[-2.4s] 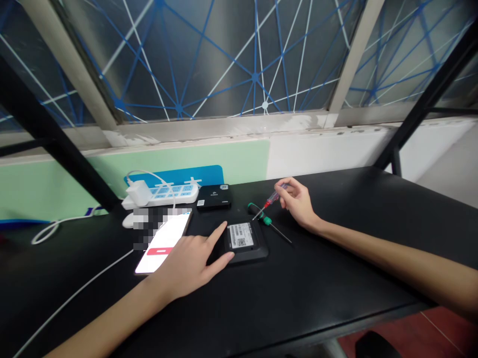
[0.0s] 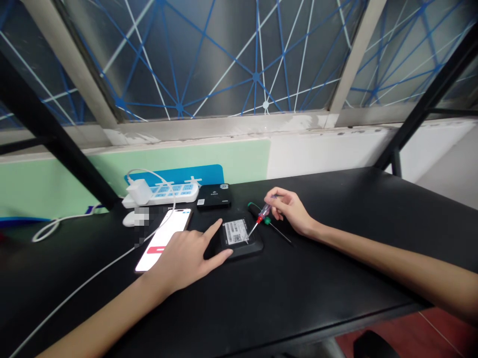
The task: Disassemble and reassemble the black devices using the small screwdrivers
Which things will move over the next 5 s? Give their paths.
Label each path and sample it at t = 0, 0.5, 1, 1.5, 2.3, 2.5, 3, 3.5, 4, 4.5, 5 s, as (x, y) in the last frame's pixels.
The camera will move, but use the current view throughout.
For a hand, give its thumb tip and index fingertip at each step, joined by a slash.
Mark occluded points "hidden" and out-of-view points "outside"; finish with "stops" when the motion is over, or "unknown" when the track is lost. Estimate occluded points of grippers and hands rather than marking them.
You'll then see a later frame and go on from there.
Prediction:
purple and red screwdriver: (262, 215) (267, 207) (265, 201) (269, 199) (259, 200) (257, 198) (252, 195) (252, 198) (251, 198) (249, 202) (249, 196)
left hand: (227, 249)/(219, 219) (227, 245)/(219, 219) (225, 240)/(210, 222) (217, 235)/(220, 225) (226, 232)/(227, 220) (225, 231)/(229, 218) (227, 225)/(229, 216) stops
right hand: (265, 199)/(269, 202) (269, 193)/(273, 196) (274, 191)/(275, 193) (276, 189)/(276, 185) (267, 192)/(266, 184) (263, 191)/(259, 182) (252, 202)/(246, 176) (248, 212)/(245, 210) stops

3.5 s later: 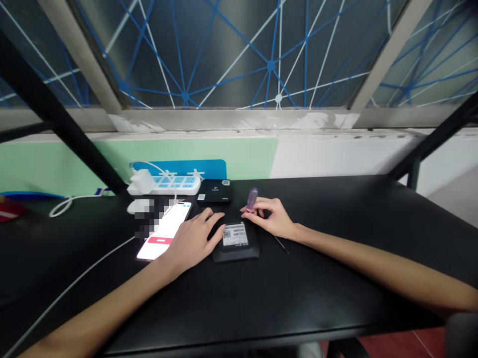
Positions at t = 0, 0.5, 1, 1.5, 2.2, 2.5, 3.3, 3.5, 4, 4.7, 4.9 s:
left hand: (223, 226)/(225, 215) (223, 226)/(225, 215) (222, 226)/(224, 215) (222, 225)/(225, 214) (227, 221)/(231, 212) stops

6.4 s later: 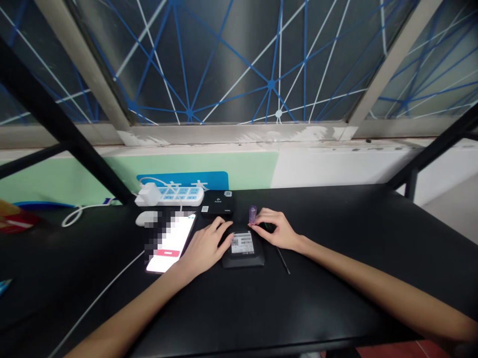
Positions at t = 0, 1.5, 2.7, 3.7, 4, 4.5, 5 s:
purple and red screwdriver: (252, 216) (252, 213) (257, 217) (258, 213) (257, 214) (267, 214) (265, 218)
green and black screwdriver: (280, 255) (280, 255) (267, 242) (264, 239) (264, 239) (264, 239) (275, 254)
left hand: (231, 234)/(235, 224) (231, 235)/(234, 224) (231, 236)/(234, 224) (232, 236)/(234, 224) (232, 236)/(235, 223) (225, 235)/(226, 224) (222, 243)/(229, 225)

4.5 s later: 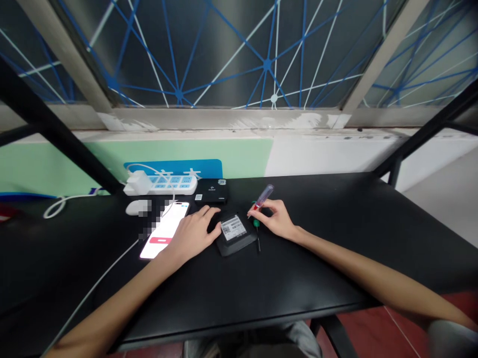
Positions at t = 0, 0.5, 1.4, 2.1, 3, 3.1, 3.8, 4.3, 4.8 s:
green and black screwdriver: (256, 224) (268, 237) (263, 232) stops
left hand: (218, 222)/(220, 211) (216, 229)/(223, 212) (225, 226)/(221, 212) (227, 227)/(225, 213) (226, 224)/(227, 211) stops

